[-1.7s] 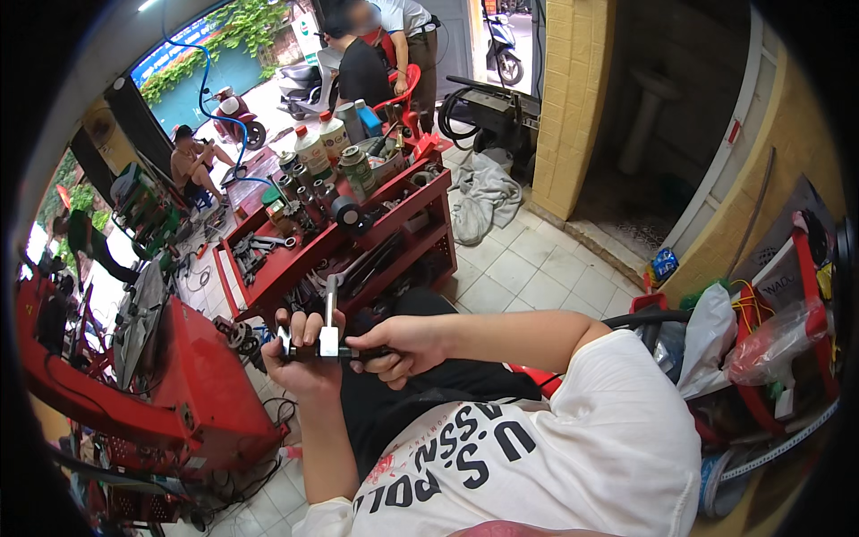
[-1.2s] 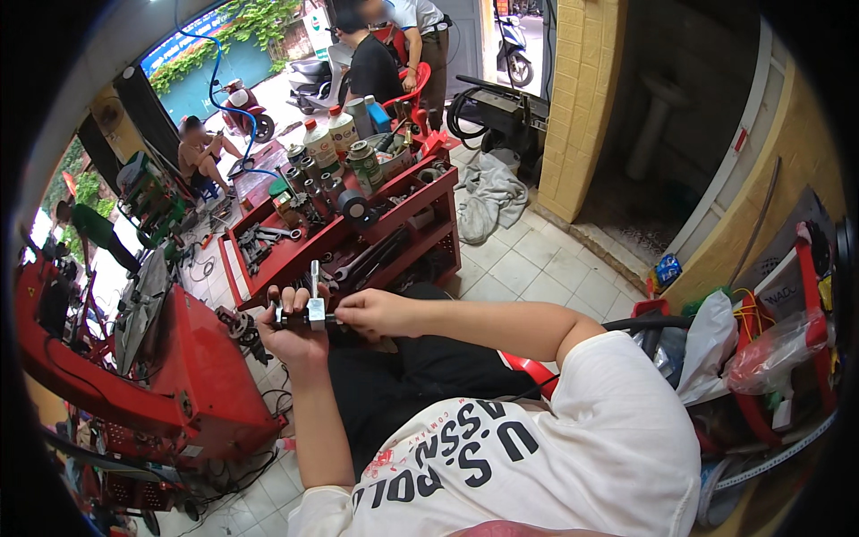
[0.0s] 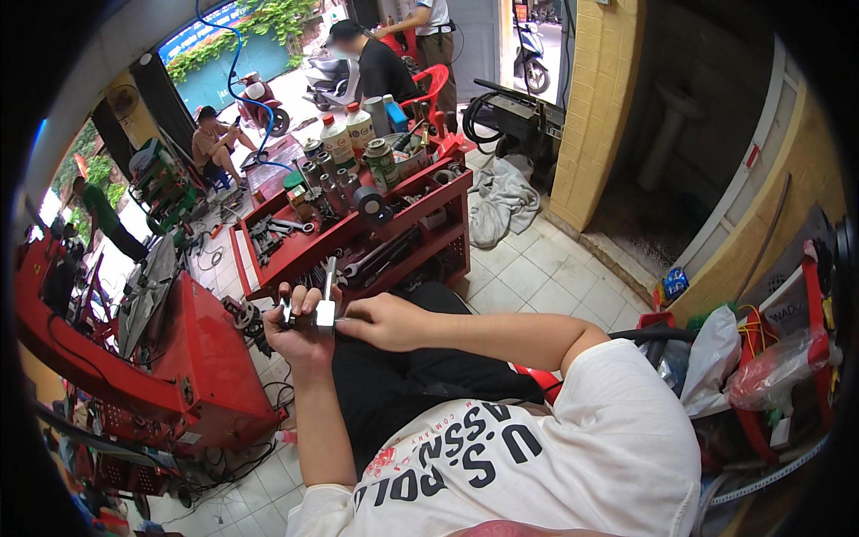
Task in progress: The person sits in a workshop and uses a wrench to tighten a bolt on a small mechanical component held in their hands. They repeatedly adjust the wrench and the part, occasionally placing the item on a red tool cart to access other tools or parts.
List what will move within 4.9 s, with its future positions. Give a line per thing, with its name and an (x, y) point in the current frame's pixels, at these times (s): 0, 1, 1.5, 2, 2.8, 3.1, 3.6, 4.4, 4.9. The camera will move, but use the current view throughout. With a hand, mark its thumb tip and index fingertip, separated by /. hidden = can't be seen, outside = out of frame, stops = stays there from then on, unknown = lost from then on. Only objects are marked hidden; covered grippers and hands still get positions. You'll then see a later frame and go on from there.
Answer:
right hand: (345, 326)/(351, 330) (348, 321)/(353, 359) (339, 324)/(346, 345) (337, 321)/(346, 337) (345, 343)/(346, 320) (342, 338)/(349, 338) (346, 329)/(353, 338) (345, 326)/(347, 310) (351, 329)/(346, 307)

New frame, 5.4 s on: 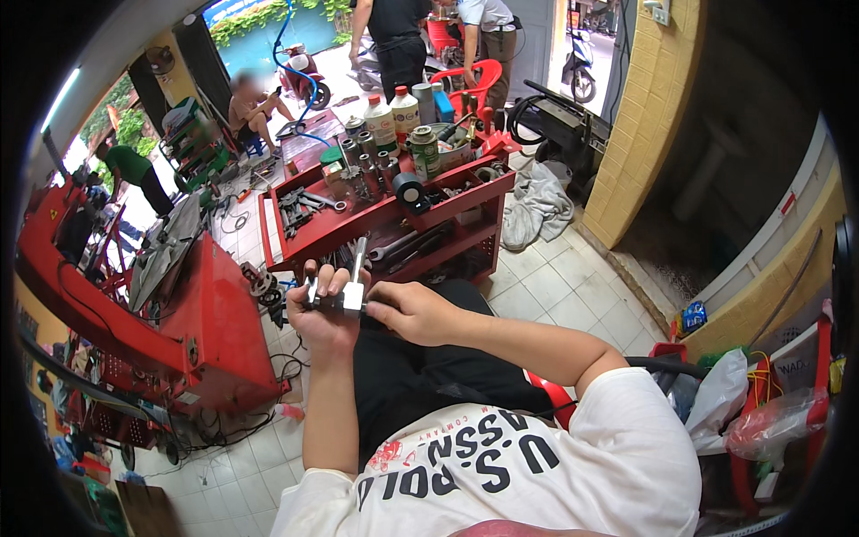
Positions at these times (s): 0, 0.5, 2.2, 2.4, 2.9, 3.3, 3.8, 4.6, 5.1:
right hand: (371, 310)/(372, 307) (369, 316)/(373, 314) (368, 325)/(364, 302) (367, 328)/(368, 310) (369, 323)/(369, 308) (367, 320)/(370, 304) (357, 323)/(356, 305) (369, 308)/(367, 330) (374, 326)/(380, 321)

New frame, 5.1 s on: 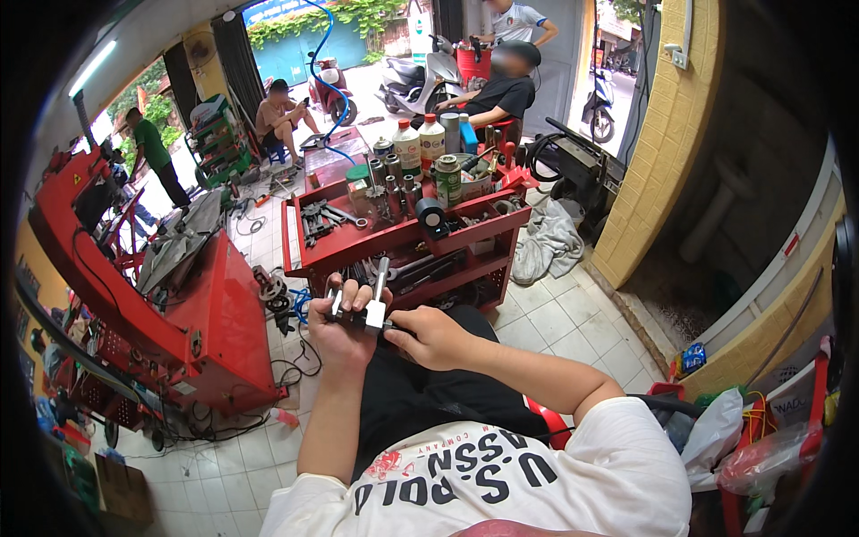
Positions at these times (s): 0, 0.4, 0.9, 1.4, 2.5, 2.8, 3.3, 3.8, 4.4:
metal puller tool with silver handle and black bolt: (373, 317) (378, 315) (377, 316) (378, 320) (374, 322) (377, 323) (377, 321) (347, 315) (350, 312)
left hand: (328, 300)/(335, 283) (333, 298)/(338, 287) (330, 302)/(335, 288) (331, 301)/(338, 285) (325, 307)/(336, 284) (328, 307)/(338, 284) (328, 305)/(339, 284) (299, 304)/(303, 285) (298, 302)/(305, 280)
right hand: (388, 338)/(393, 334) (395, 335)/(392, 320) (393, 335)/(391, 323) (391, 324)/(386, 345) (388, 340)/(388, 331) (391, 330)/(387, 343) (390, 332)/(385, 341) (391, 413)/(400, 396) (400, 412)/(404, 381)

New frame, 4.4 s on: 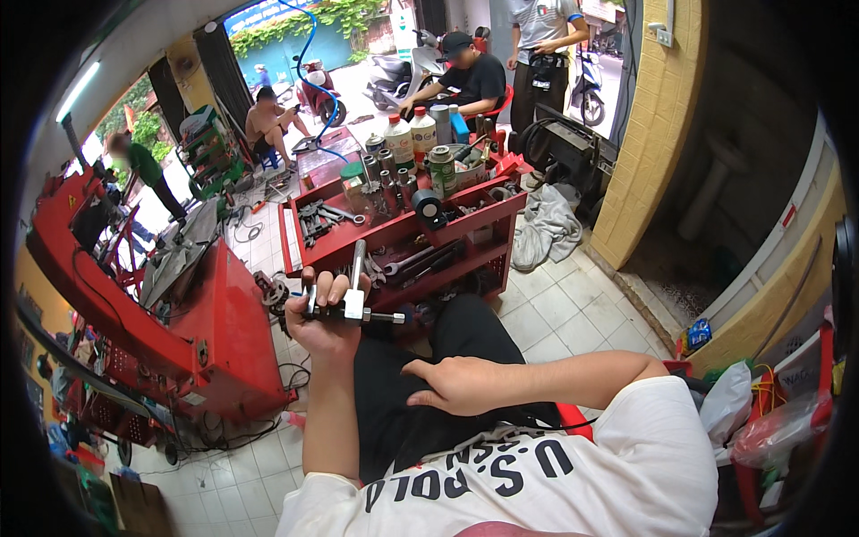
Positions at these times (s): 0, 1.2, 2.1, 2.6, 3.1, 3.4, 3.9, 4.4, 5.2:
metal puller tool with silver handle and black bolt: (353, 306) (337, 287) (340, 269) (315, 231) (299, 211) (314, 218) (331, 222) (333, 218) (340, 233)
left hand: (301, 299)/(307, 278) (292, 278)/(294, 261) (299, 257)/(302, 241) (291, 216)/(293, 198) (275, 194)/(281, 198) (291, 208)/(295, 201) (316, 215)/(318, 202) (309, 209)/(309, 203) (320, 230)/(322, 225)
right hand: (409, 402)/(411, 372) (406, 388)/(405, 361) (484, 381)/(494, 364) (472, 376)/(482, 364) (419, 293)/(423, 290) (353, 232)/(362, 221) (330, 238)/(336, 216) (342, 229)/(336, 209) (354, 230)/(346, 223)

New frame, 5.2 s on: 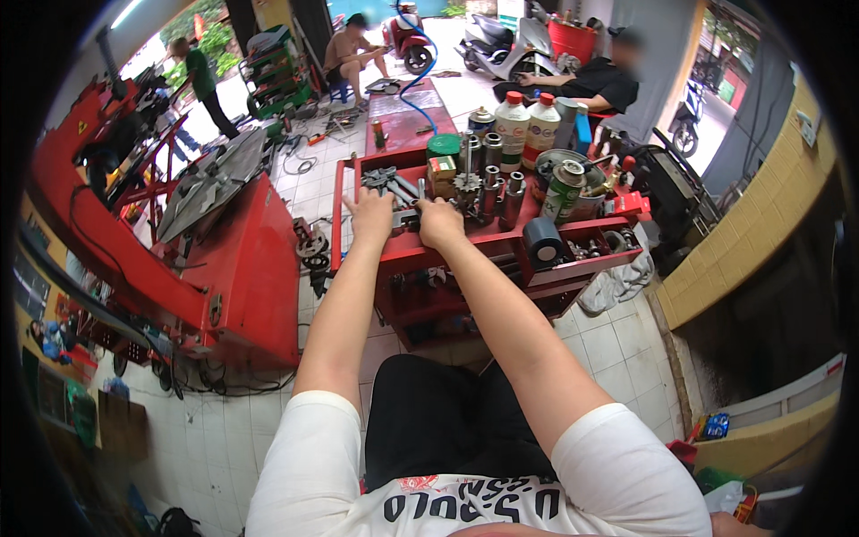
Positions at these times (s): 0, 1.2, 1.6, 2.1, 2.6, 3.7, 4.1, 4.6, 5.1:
metal puller tool with silver handle and black bolt: (409, 217) (409, 218) (413, 220) (395, 206) (423, 201) (415, 218) (407, 212) (411, 220) (412, 219)
small dark metal part: hidden (361, 195) (363, 195) (343, 199) (360, 189) (361, 191) (350, 194) stops
left hand: (385, 207)/(389, 200) (352, 190)/(361, 185) (358, 191)/(361, 184) (352, 189)/(355, 189) (354, 186)/(356, 181) (351, 187)/(353, 182) (342, 189)/(349, 184) stops
right hand: (428, 220)/(420, 207) (416, 184)/(418, 211) (415, 191)/(418, 199) (405, 211)/(416, 206) (431, 176)/(420, 191) (426, 210)/(410, 201) (423, 206)/(412, 177) (426, 210)/(410, 208) (425, 210)/(408, 197)

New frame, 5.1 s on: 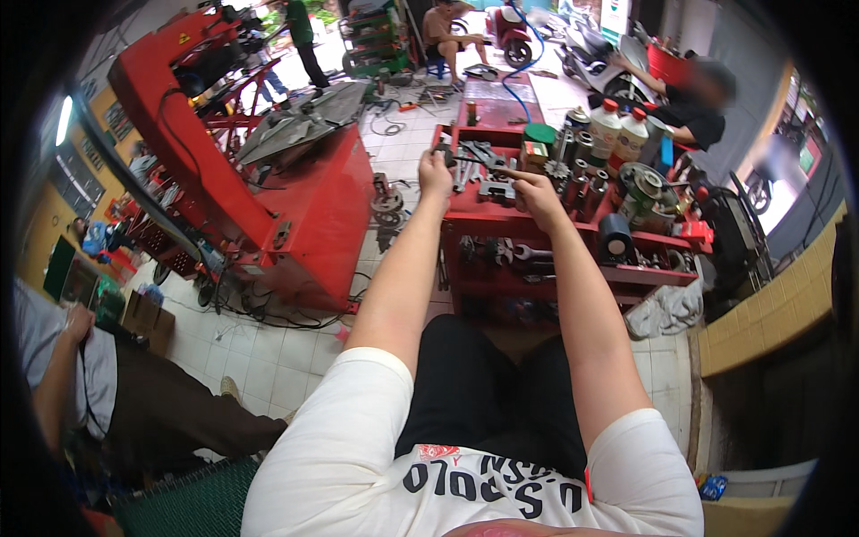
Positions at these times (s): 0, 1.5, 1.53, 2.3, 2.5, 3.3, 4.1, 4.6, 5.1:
small dark metal part: (444, 156) (449, 152) (452, 151) (446, 155) (447, 155) (446, 154) (469, 161) (480, 180) hidden
left hand: (437, 150)/(443, 148) (441, 149)/(446, 146) (441, 150)/(446, 146) (442, 151)/(447, 147) (442, 151)/(449, 149) (446, 150)/(444, 146) (480, 175)/(466, 147) (480, 188)/(484, 162) (415, 144)/(430, 141)
right hand: (513, 185)/(500, 170) (508, 188)/(497, 172) (509, 187)/(498, 169) (498, 196)/(490, 197) (503, 187)/(496, 181) (500, 191)/(499, 190) (484, 211)/(511, 203) stops

